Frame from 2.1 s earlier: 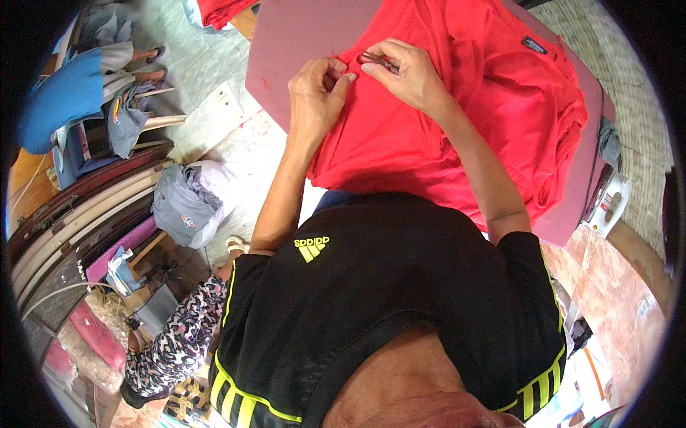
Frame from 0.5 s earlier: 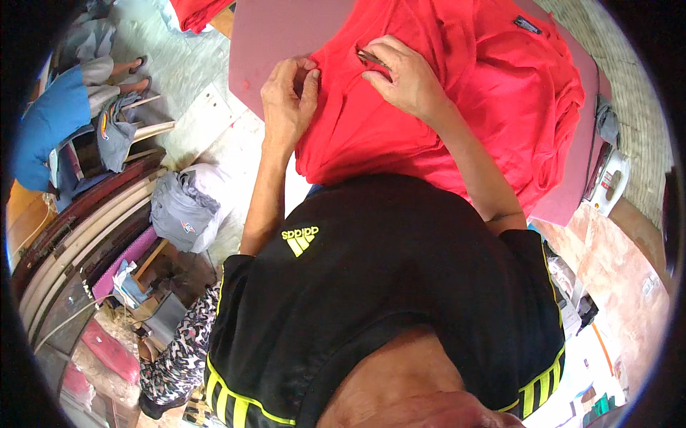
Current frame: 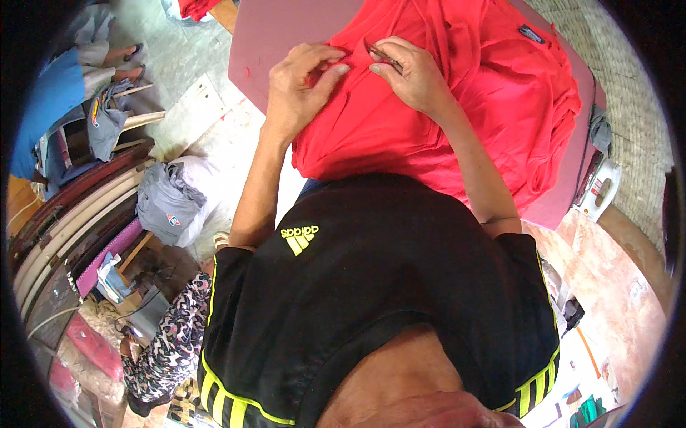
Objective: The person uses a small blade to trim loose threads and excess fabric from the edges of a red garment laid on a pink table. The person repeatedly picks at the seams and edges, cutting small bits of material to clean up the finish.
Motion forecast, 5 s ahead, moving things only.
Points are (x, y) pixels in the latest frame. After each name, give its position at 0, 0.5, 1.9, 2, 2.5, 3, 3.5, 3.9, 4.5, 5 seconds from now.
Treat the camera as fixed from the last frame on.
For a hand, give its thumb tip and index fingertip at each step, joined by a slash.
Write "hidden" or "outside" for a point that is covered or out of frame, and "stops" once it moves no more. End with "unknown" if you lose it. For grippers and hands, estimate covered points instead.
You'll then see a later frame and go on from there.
small metal thread snips: (386, 59) (384, 68) (370, 56) (370, 59) (386, 63) (401, 69) (408, 77) (401, 83) (424, 75) (415, 67)
red garment: (434, 96) (436, 100) (443, 108) (441, 109) (435, 116) (439, 118) (445, 115) (451, 119) (460, 118) (462, 111)
left hand: (341, 69)/(340, 57) (355, 63)/(352, 58) (343, 58)/(349, 47) (342, 59)/(347, 50) (252, 56)/(245, 42) (368, 98)/(371, 82) (372, 82)/(371, 75) (378, 83)/(380, 77) (361, 114)/(347, 84) (381, 75)/(389, 57)
right hand: (372, 67)/(377, 57) (387, 76)/(384, 60) (376, 64)/(377, 53) (375, 66)/(376, 56) (379, 71)/(379, 57) (392, 75)/(389, 55) (411, 88)/(407, 68) (409, 88)/(403, 75) (414, 86)/(409, 56) (408, 75)/(406, 57)

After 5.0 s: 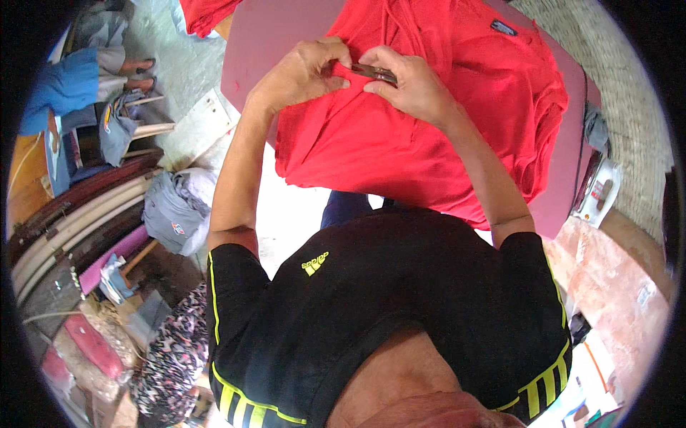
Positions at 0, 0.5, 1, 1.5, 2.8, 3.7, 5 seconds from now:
small metal thread snips: (374, 73) (364, 109) (363, 88) (356, 85) (386, 71) (378, 75) (400, 71)
red garment: (427, 111) (427, 110) (422, 105) (420, 108) (428, 95) (425, 98) (427, 111)
left hand: (343, 84)/(347, 66) (325, 93)/(330, 84) (335, 87)/(335, 81) (333, 84)/(337, 78) (360, 88)/(361, 76) (363, 88)/(365, 76) (332, 66)/(334, 52)
right hand: (369, 81)/(364, 64) (372, 106)/(365, 95) (366, 98)/(369, 84) (363, 91)/(364, 83) (366, 78)/(370, 74) (382, 80)/(380, 75) (377, 83)/(373, 71)

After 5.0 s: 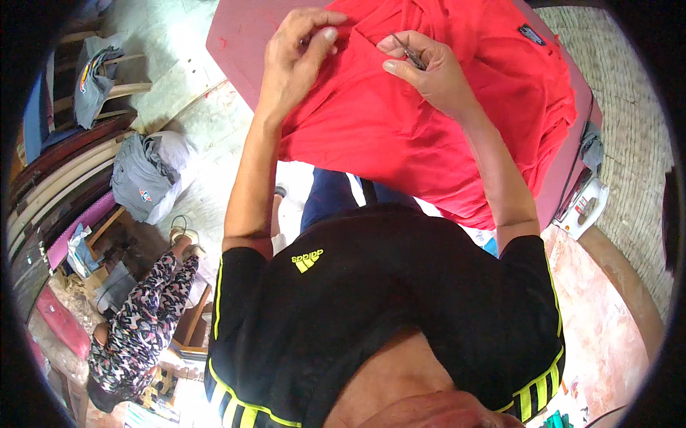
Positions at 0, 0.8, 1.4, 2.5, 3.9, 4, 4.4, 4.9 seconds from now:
small metal thread snips: (411, 53) (431, 92) (406, 99) (424, 92) (410, 109) (434, 104) (378, 20) (374, 12)
red garment: (431, 101) (432, 113) (436, 118) (438, 117) (429, 104) (428, 101) (422, 89) (423, 85)
left hand: (336, 35)/(341, 21) (396, 97)/(397, 85) (387, 88)/(382, 86) (392, 115)/(374, 106) (384, 90)/(382, 68) (390, 92)/(386, 68) (405, 134)/(412, 129) (339, 31)/(341, 18)
right hand: (383, 62)/(380, 48) (411, 91)/(413, 84) (413, 108)/(414, 99) (405, 101)/(408, 81) (401, 101)/(400, 89) (414, 100)/(413, 87) (364, 22)/(358, 1) (357, 23)/(358, 13)

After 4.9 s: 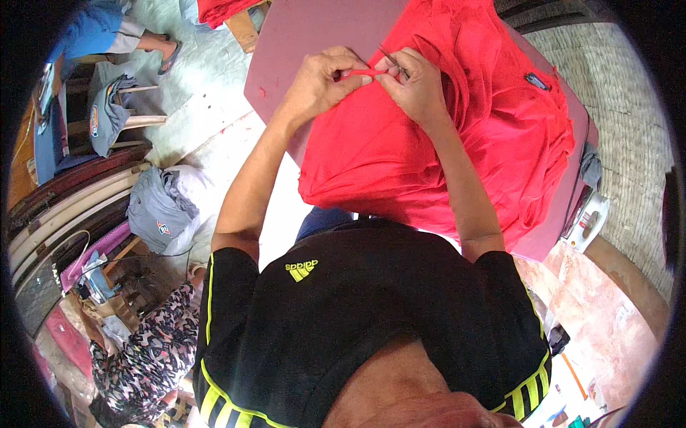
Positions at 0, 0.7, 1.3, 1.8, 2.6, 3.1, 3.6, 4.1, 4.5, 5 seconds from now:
small metal thread snips: (396, 64) (388, 73) (360, 70) (387, 73) (395, 89) (376, 81) (366, 79) (375, 85) (377, 93) (412, 102)
left hand: (366, 84)/(366, 70) (349, 79)/(355, 72) (337, 63)/(335, 61) (347, 83)/(348, 58) (361, 82)/(358, 78) (347, 75)/(348, 72) (355, 75)/(354, 72) (358, 78)/(358, 77) (356, 87)/(357, 84) (298, 85)/(277, 62)
right hand: (381, 76)/(382, 66) (369, 83)/(375, 64) (371, 74)/(372, 66) (377, 83)/(381, 73) (378, 98)/(392, 76) (377, 88)/(386, 80) (368, 83)/(374, 73) (376, 88)/(379, 80) (381, 98)/(385, 90) (398, 110)/(402, 86)

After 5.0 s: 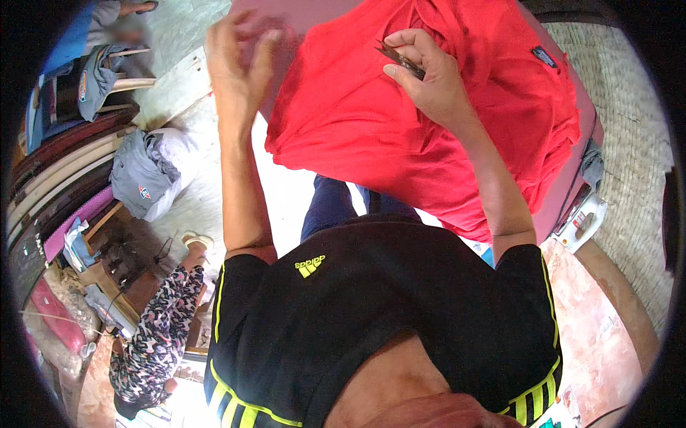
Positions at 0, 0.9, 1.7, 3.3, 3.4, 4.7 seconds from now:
small metal thread snips: (402, 60) (380, 98) (381, 98) (418, 86) (417, 88) (407, 92)
red garment: (431, 107) (430, 127) (427, 127) (448, 112) stops
left hand: (275, 36)/(254, 13) (347, 98)/(350, 89) (353, 94)/(355, 87) (391, 81)/(391, 71) (390, 80)/(390, 72) (392, 83)/(389, 80)
right hand: (386, 68)/(391, 42) (383, 109)/(384, 91) (382, 106)/(383, 91) (404, 87)/(411, 63) (403, 89)/(412, 66) (416, 102)/(410, 88)

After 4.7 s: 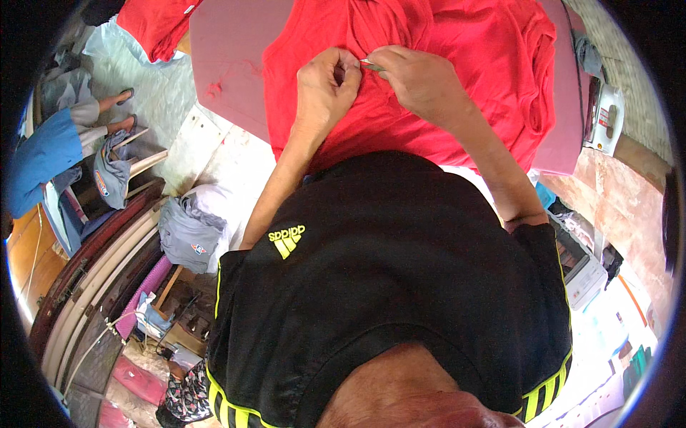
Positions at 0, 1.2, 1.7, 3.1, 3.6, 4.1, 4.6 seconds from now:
small metal thread snips: (372, 65) (367, 60) (362, 77) (340, 59) (357, 83) (353, 94) (362, 85)
left hand: (356, 64)/(353, 63) (289, 37)/(303, 17) (303, 55)/(318, 39) (324, 52)/(319, 51) (295, 119)/(287, 113) (317, 74)/(315, 67) (321, 73)/(317, 64)
right hand: (384, 70)/(373, 60) (366, 59)/(359, 51) (367, 69)/(364, 64) (346, 68)/(350, 57) (358, 90)/(348, 74) (362, 98)/(346, 81) (360, 87)/(351, 69)

